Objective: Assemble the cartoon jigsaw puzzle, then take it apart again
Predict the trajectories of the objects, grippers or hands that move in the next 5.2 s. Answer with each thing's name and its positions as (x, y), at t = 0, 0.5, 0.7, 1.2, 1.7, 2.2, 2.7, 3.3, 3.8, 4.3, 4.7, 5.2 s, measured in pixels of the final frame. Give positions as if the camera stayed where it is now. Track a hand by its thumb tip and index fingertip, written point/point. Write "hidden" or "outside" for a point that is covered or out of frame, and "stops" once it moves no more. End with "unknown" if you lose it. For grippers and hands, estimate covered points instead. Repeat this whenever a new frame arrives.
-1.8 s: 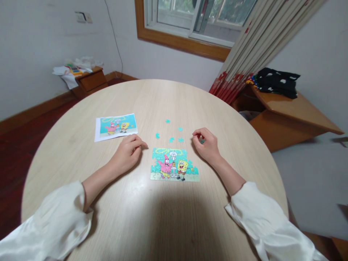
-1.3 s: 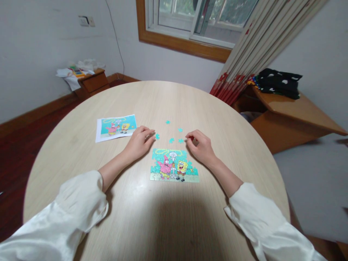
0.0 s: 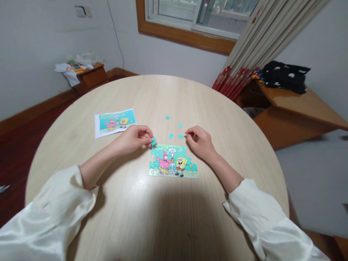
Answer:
teal jigsaw piece: (154, 141) (153, 156) (153, 157) hidden hidden hidden hidden hidden hidden hidden hidden hidden
teal jigsaw piece: (181, 137) (181, 137) (181, 137) (181, 137) (181, 137) (181, 137) (182, 137) (187, 152) (186, 154) (185, 156) (185, 156) hidden
left hand: (153, 140)/(151, 140) (153, 157)/(151, 158) (152, 157)/(151, 158) (151, 157)/(150, 160) (155, 168)/(160, 156) (165, 180)/(166, 154) (166, 179)/(165, 158) (169, 183)/(175, 164) (169, 184)/(174, 166) (168, 184)/(174, 166) (170, 180)/(173, 163) (181, 176)/(183, 157)
right hand: (189, 135)/(186, 136) (189, 135)/(186, 137) (189, 135)/(186, 136) (189, 135)/(186, 136) (189, 134)/(185, 136) (183, 136)/(179, 133) (181, 139)/(181, 137) (187, 151)/(185, 151) (185, 154)/(185, 155) (186, 155)/(185, 156) (185, 155)/(186, 157) (193, 138)/(193, 140)

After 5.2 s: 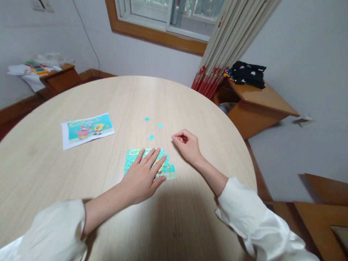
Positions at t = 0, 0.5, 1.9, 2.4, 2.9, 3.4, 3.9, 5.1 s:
teal jigsaw piece: (151, 138) (152, 138) (164, 148) (188, 131) stops
teal jigsaw piece: (183, 137) (183, 137) (183, 137) (183, 137) (183, 136) (166, 147) (161, 151) (162, 152)
right hand: (173, 137)/(173, 139) (150, 140)/(152, 139) (161, 150)/(162, 147) (189, 128)/(185, 128) (180, 136)/(182, 136) (164, 144)/(166, 144) (162, 151)/(160, 151) (164, 152)/(162, 151)

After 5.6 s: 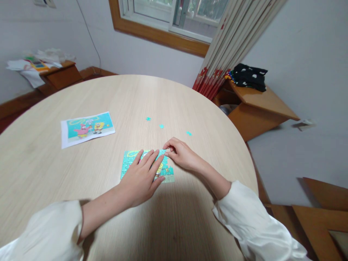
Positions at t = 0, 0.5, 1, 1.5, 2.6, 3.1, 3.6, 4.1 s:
teal jigsaw piece: (189, 133) (189, 133) (189, 133) (189, 133) (189, 133) (189, 133) (182, 142) (174, 152)
cartoon jigsaw puzzle: (147, 166) (147, 166) (147, 166) (142, 166) stops
left hand: (165, 176)/(164, 156) (163, 173)/(163, 156) (163, 172)/(163, 155) (158, 168)/(159, 154) (164, 170)/(161, 152) (163, 171)/(161, 153) (159, 169)/(157, 150) (160, 169)/(157, 152)
right hand: (165, 153)/(164, 152) (165, 152)/(162, 152) (165, 152)/(165, 150) (171, 140)/(172, 140) (159, 127)/(158, 126) (171, 130)/(162, 129) (191, 139)/(186, 137) (172, 148)/(169, 148)

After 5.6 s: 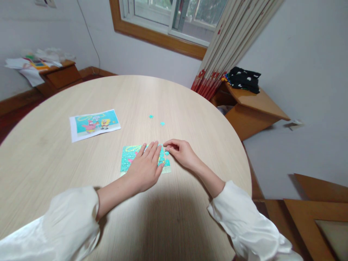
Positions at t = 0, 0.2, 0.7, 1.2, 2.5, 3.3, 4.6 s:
teal jigsaw piece: (163, 124) (163, 124) (163, 124) (163, 124) (164, 134) (165, 145) hidden
right hand: (166, 148)/(162, 148) (164, 147)/(161, 145) (166, 146)/(162, 146) (170, 140)/(172, 140) (164, 135)/(164, 134) (164, 145)/(165, 145) (152, 122)/(148, 115)

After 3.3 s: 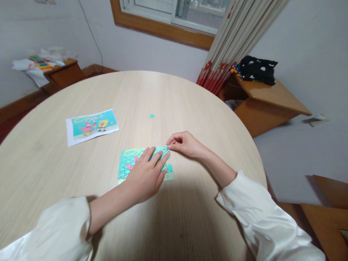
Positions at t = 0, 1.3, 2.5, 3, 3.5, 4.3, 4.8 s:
teal jigsaw piece: (152, 116) (152, 116) (169, 163) (167, 163) (168, 163) hidden hidden
left hand: (166, 169)/(169, 154) (166, 168)/(168, 153) (160, 167)/(164, 155) (159, 167)/(165, 154) (158, 169)/(164, 160) (158, 163)/(165, 155) (136, 165)/(130, 148)
right hand: (166, 148)/(167, 147) (154, 121)/(149, 114) (171, 158)/(171, 160) (170, 158)/(169, 160) (168, 158)/(170, 158) (173, 148)/(176, 148) (152, 165)/(158, 146)

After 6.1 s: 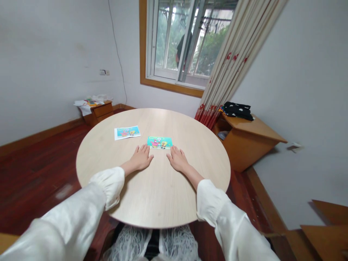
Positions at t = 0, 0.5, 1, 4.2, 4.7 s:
left hand: (152, 156)/(149, 147) (154, 147)/(149, 136) (158, 163)/(154, 152) unknown
right hand: (168, 155)/(171, 148) (170, 151)/(178, 139) (163, 162)/(169, 153) unknown

